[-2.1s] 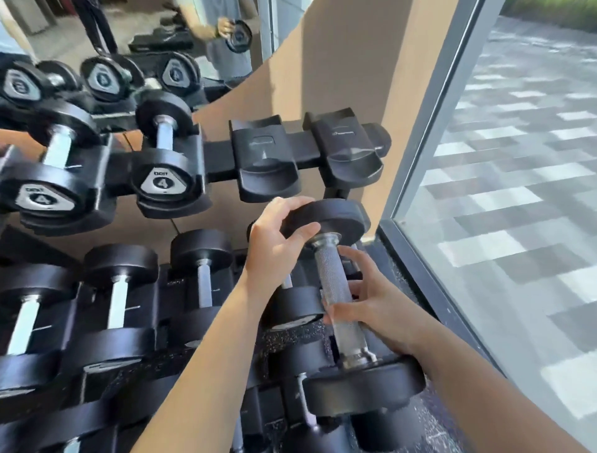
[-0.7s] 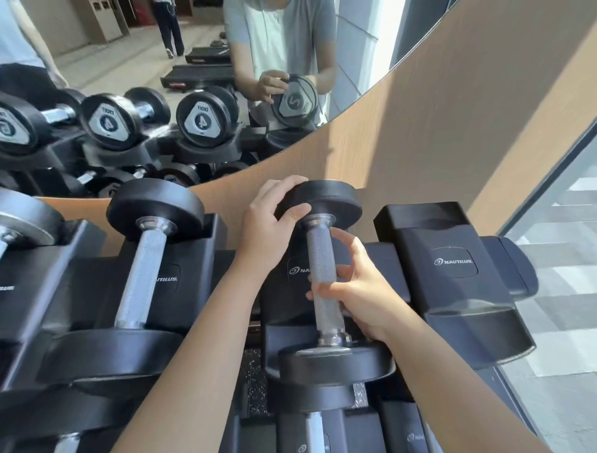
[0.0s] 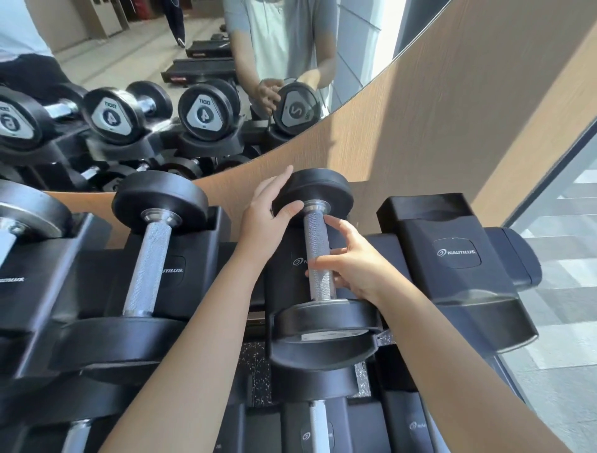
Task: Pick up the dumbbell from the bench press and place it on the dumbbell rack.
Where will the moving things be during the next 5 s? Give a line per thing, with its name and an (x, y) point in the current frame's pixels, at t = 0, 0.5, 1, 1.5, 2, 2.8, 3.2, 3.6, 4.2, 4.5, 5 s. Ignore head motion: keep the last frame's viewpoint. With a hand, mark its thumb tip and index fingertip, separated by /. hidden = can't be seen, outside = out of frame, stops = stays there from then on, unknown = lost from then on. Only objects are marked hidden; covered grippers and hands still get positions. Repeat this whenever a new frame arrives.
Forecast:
left hand: (297, 201)/(290, 167) (303, 308)/(308, 287) (295, 325)/(297, 303) (281, 334)/(283, 309) (314, 322)/(318, 295) (307, 325)/(310, 295) (294, 333)/(291, 303) (291, 332)/(296, 305) (298, 326)/(301, 296) (301, 365)/(289, 317) outside
right hand: (305, 263)/(318, 216) (347, 315)/(339, 294) (346, 335)/(347, 302) (339, 331)/(344, 288) (347, 342)/(354, 302) (355, 335)/(358, 297) (348, 334)/(350, 298) (347, 331)/(349, 296) (353, 333)/(352, 298) (368, 359)/(373, 315) outside

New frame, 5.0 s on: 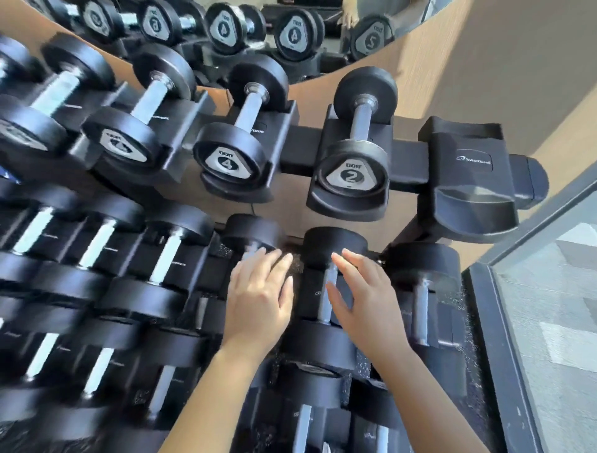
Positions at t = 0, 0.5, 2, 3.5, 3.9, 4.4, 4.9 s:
left hand: (286, 278)/(286, 259) outside unknown
right hand: (329, 286)/(335, 259) outside unknown

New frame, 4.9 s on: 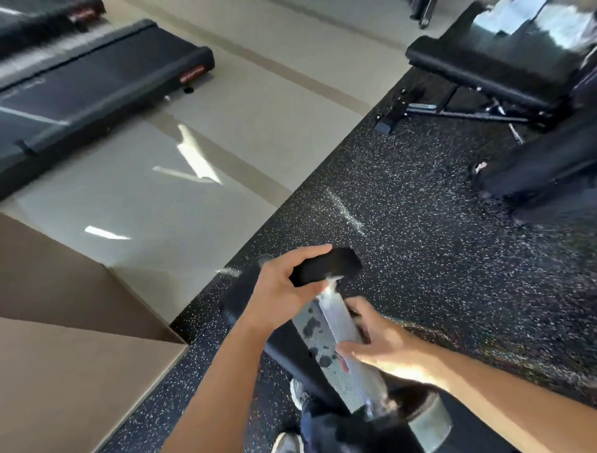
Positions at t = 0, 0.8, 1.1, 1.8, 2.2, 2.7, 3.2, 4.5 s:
right hand: (331, 347)/(332, 305) outside unknown

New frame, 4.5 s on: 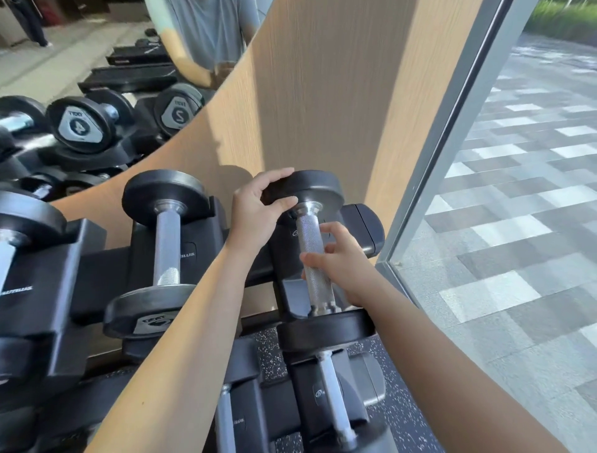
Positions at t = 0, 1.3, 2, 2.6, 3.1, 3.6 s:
small black dumbbell marked 2: (314, 262) (315, 227) (320, 226) (323, 224) (317, 226) (319, 229)
left hand: (295, 199)/(294, 166) (309, 247)/(311, 223) (316, 284)/(315, 254) (320, 285)/(317, 251) (305, 286)/(304, 257) (309, 285)/(308, 256)
right hand: (298, 254)/(311, 230) (329, 238)/(327, 233) (352, 275)/(359, 253) (347, 276)/(348, 243) stops

